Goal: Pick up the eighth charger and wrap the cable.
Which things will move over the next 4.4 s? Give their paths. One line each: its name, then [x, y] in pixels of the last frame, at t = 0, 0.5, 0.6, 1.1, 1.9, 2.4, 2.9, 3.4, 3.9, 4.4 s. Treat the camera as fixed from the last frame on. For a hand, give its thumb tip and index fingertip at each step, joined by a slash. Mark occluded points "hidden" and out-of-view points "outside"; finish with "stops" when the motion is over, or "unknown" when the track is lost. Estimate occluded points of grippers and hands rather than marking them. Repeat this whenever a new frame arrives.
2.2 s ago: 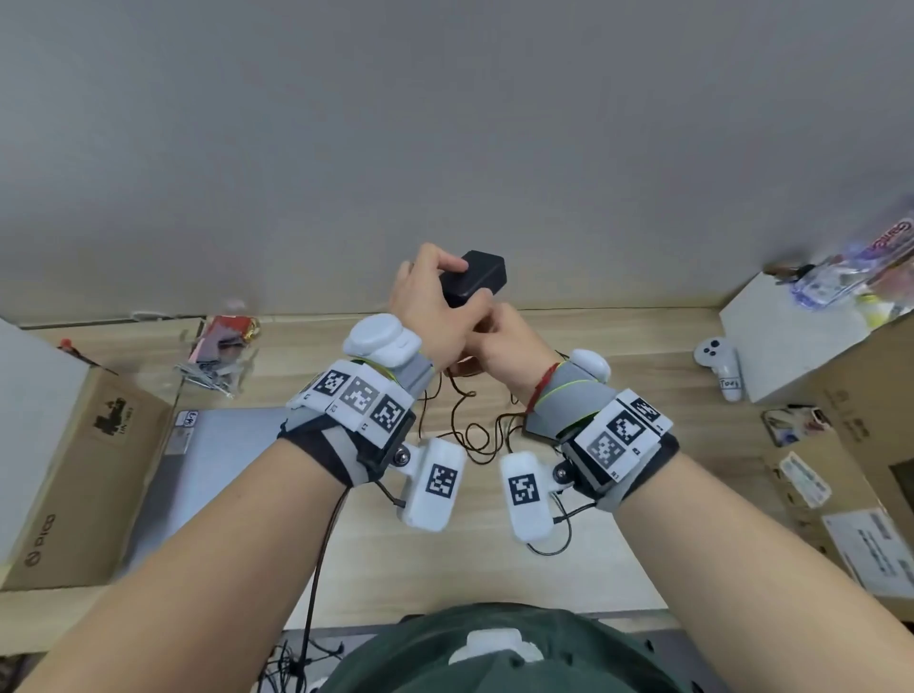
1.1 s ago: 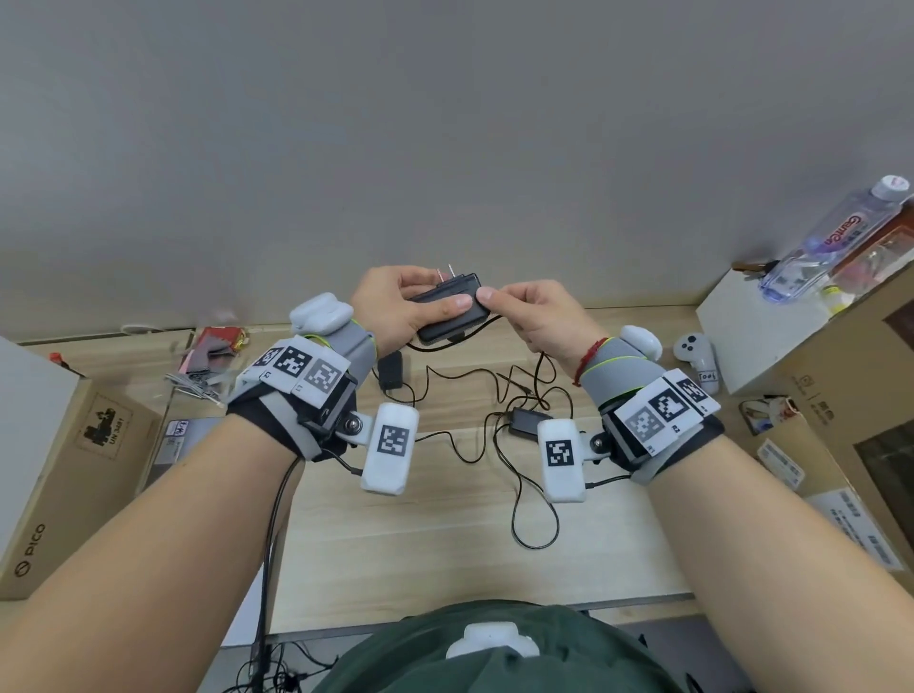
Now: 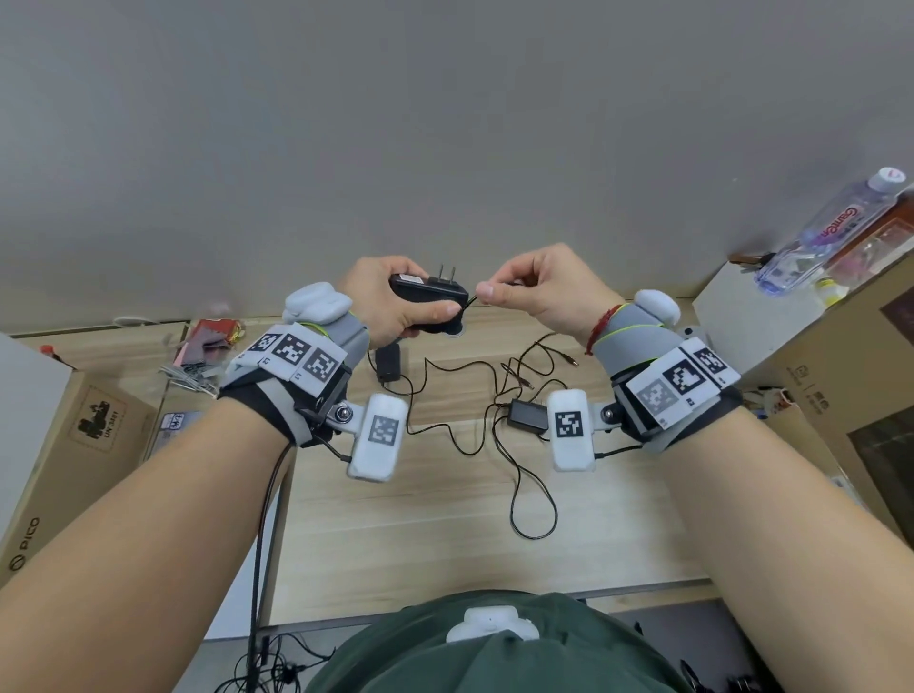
black charger with cable: [430, 300] [457, 300] [453, 291] [420, 260] [442, 293] [443, 259] [419, 271] [453, 281] [415, 238] [414, 288]
left hand: [457, 306]/[432, 290] [479, 317]/[462, 295] [476, 306]/[458, 283] [451, 264]/[424, 253] [467, 313]/[445, 288] [471, 269]/[436, 255] [451, 285]/[417, 266] [477, 302]/[446, 276] [449, 239]/[411, 234] [445, 300]/[410, 281]
right hand: [477, 287]/[489, 302] [472, 256]/[487, 266] [475, 255]/[482, 276] [436, 310]/[431, 326] [466, 254]/[481, 257] [461, 288]/[456, 309] [444, 271]/[451, 288] [468, 238]/[483, 246] [428, 298]/[422, 321] [451, 262]/[449, 277]

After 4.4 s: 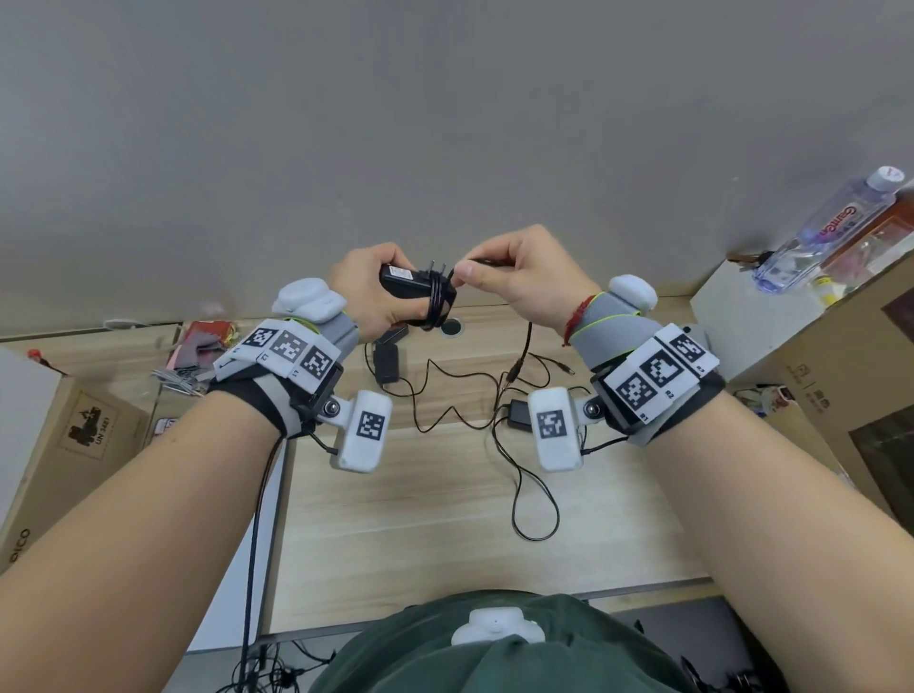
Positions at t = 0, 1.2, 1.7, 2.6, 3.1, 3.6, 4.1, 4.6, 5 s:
black charger with cable: [418, 291] [391, 246] [412, 270] [429, 255] [449, 261] [455, 276] [438, 288] [445, 292] [452, 304]
left hand: [450, 304]/[414, 283] [423, 243]/[382, 243] [443, 284]/[415, 263] [429, 249]/[423, 231] [455, 266]/[437, 242] [455, 273]/[447, 256] [451, 226]/[442, 274] [490, 286]/[453, 286] [488, 315]/[465, 298]
right hand: [457, 265]/[455, 280] [433, 310]/[423, 325] [450, 280]/[440, 272] [443, 278]/[472, 251] [463, 262]/[483, 263] [475, 269]/[480, 245] [463, 272]/[468, 263] [486, 254]/[489, 252] [478, 262]/[487, 262]

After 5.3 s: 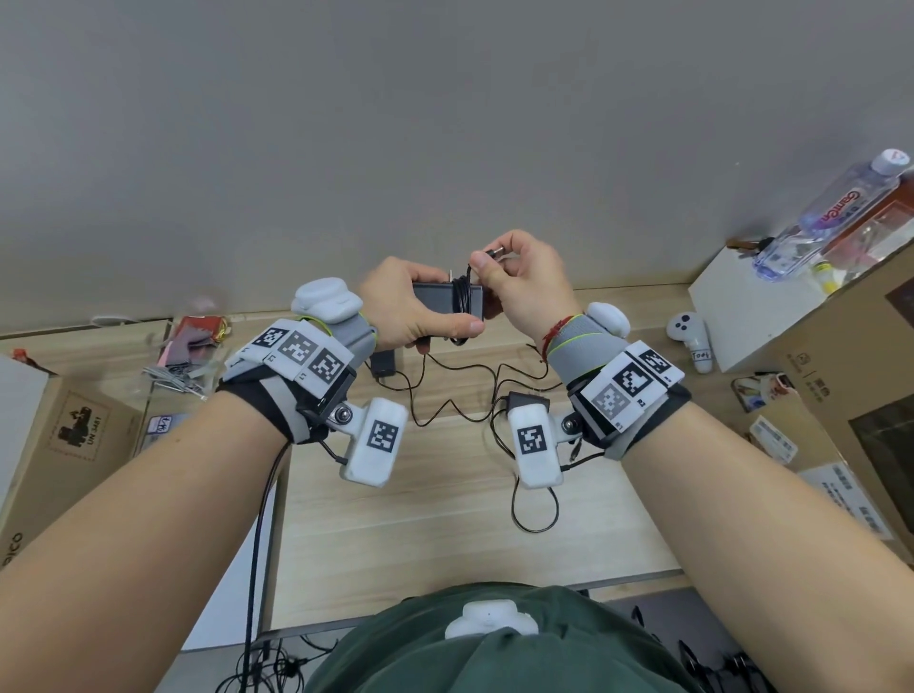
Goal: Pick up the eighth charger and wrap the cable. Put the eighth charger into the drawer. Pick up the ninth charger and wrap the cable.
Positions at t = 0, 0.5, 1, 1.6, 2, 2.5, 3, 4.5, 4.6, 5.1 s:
black charger with cable: [450, 302] [453, 330] [504, 399] [675, 539] [755, 662] [712, 662] [682, 642] hidden hidden hidden
left hand: [483, 320]/[464, 304] [483, 359]/[461, 318] [525, 443]/[518, 376] [653, 558]/[648, 511] [719, 684]/[723, 641] [671, 692]/[668, 653] [644, 683]/[637, 660] [626, 564]/[629, 561] [595, 536]/[598, 535] [433, 427]/[437, 426]
right hand: [475, 257]/[485, 263] [470, 298]/[477, 317] [508, 392]/[505, 372] [680, 544]/[680, 523] [754, 665]/[759, 636] [720, 672]/[728, 642] [693, 648]/[696, 619] [661, 557]/[659, 558] [639, 531]/[637, 533] [502, 410]/[507, 406]

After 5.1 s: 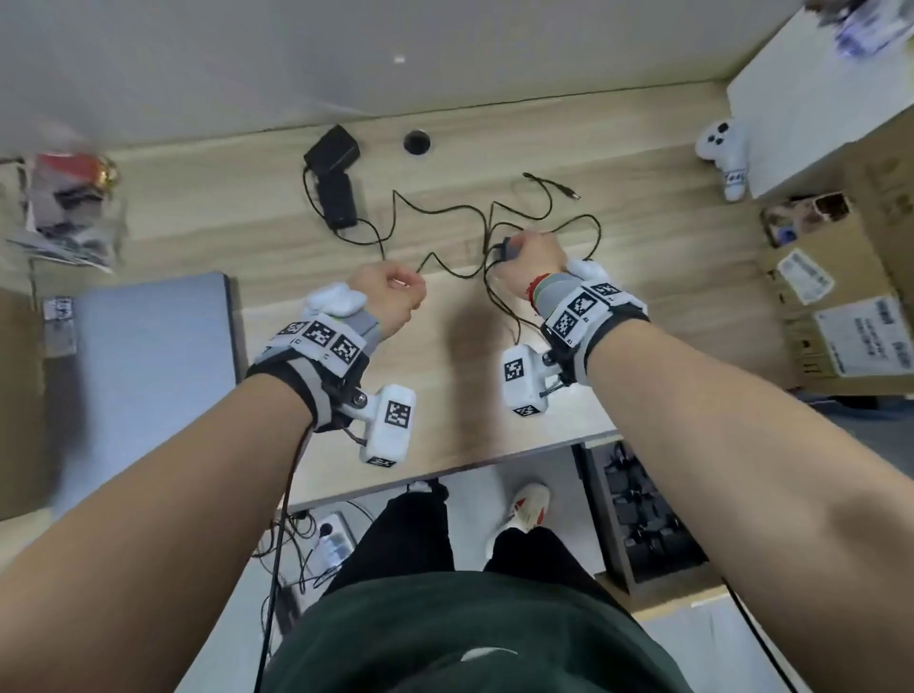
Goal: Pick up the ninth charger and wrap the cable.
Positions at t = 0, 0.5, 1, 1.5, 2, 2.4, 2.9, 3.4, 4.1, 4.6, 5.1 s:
black charger with cable: [506, 250] [510, 271] [551, 168] outside outside outside outside outside [479, 27] [502, 11] outside
left hand: [421, 289]/[426, 288] [406, 268]/[409, 268] [532, 130]/[509, 147] outside outside outside outside outside [536, 47]/[503, 2] [576, 30]/outside outside
right hand: [502, 262]/[506, 257] [509, 282]/[513, 264] [545, 208]/[539, 145] [543, 49]/outside [480, 114]/[488, 125] [491, 74]/[504, 115] outside outside/[543, 11] outside outside [479, 35]/[461, 70]

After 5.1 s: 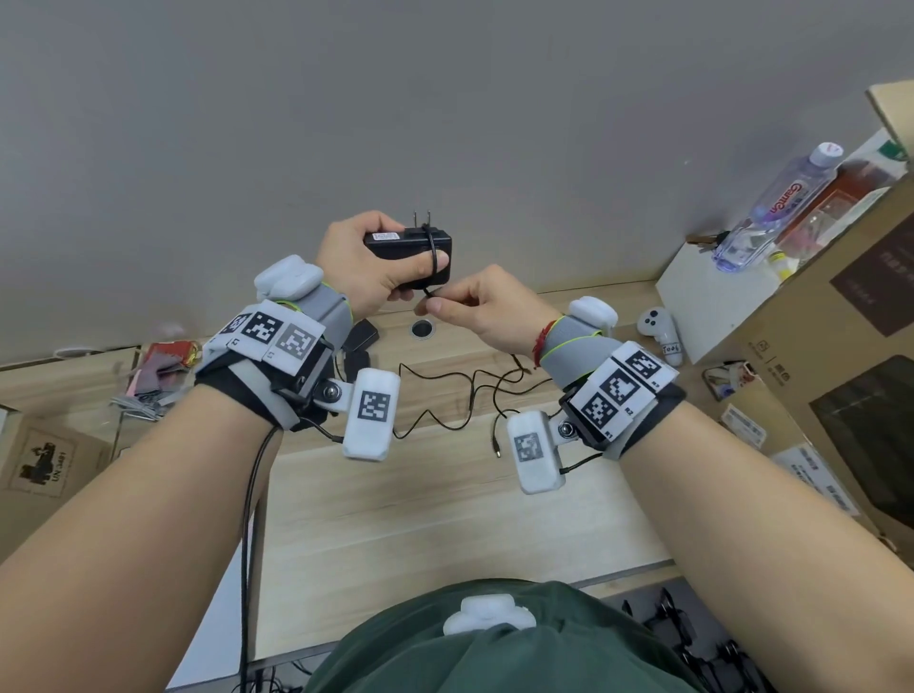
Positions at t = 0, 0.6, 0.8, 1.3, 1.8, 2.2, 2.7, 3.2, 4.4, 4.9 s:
black charger with cable: [410, 256] [431, 289] [443, 286] [427, 258] [410, 286] [435, 297] [432, 271] [397, 283] [421, 258] [385, 260]
left hand: [444, 258]/[411, 248] [460, 308]/[429, 283] [470, 308]/[440, 282] [459, 263]/[423, 254] [447, 301]/[410, 282] [468, 318]/[429, 292] [464, 280]/[427, 268] [436, 293]/[392, 276] [457, 260]/[416, 254] [419, 251]/[379, 253]
right hand: [427, 299]/[420, 312] [454, 233]/[471, 250] [461, 240]/[475, 255] [448, 292]/[443, 319] [427, 283]/[435, 302] [448, 253]/[463, 261] [451, 288]/[457, 315] [434, 306]/[429, 309] [445, 294]/[441, 321] [430, 307]/[420, 297]

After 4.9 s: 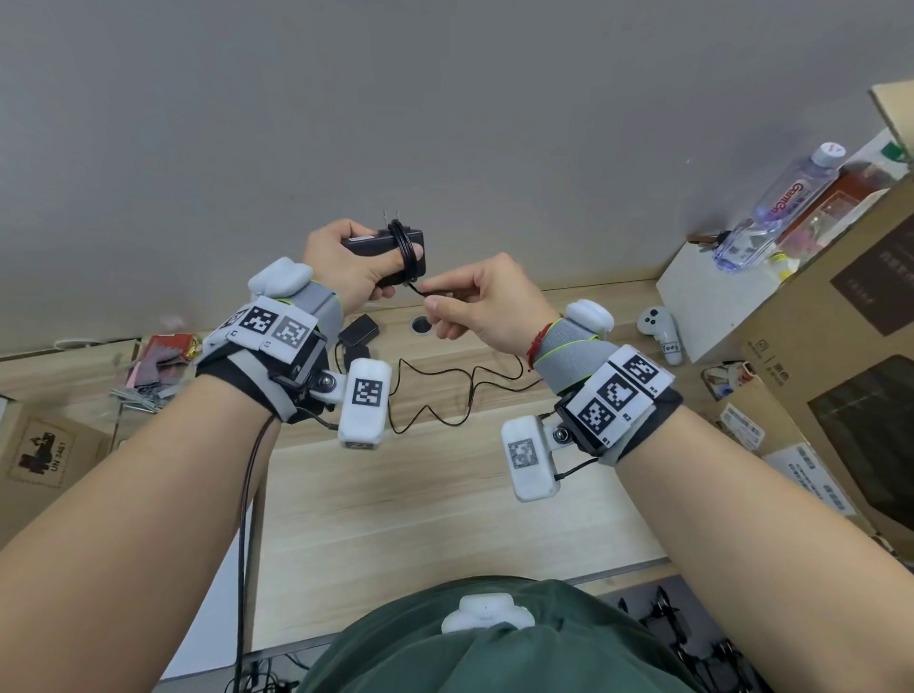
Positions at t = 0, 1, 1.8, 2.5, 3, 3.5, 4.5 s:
black charger with cable: [387, 253] [404, 261] [433, 266] [435, 271] [416, 277] [428, 294] [424, 300]
left hand: [421, 244]/[380, 245] [415, 251]/[410, 246] [439, 267]/[425, 248] [434, 268]/[430, 256] [422, 231]/[431, 272] [454, 290]/[447, 288] [451, 317]/[443, 297]
right hand: [431, 301]/[421, 291] [422, 287]/[449, 257] [446, 257]/[468, 256] [448, 263]/[457, 249] [451, 274]/[461, 262] [462, 264]/[472, 259] [445, 280]/[452, 280]

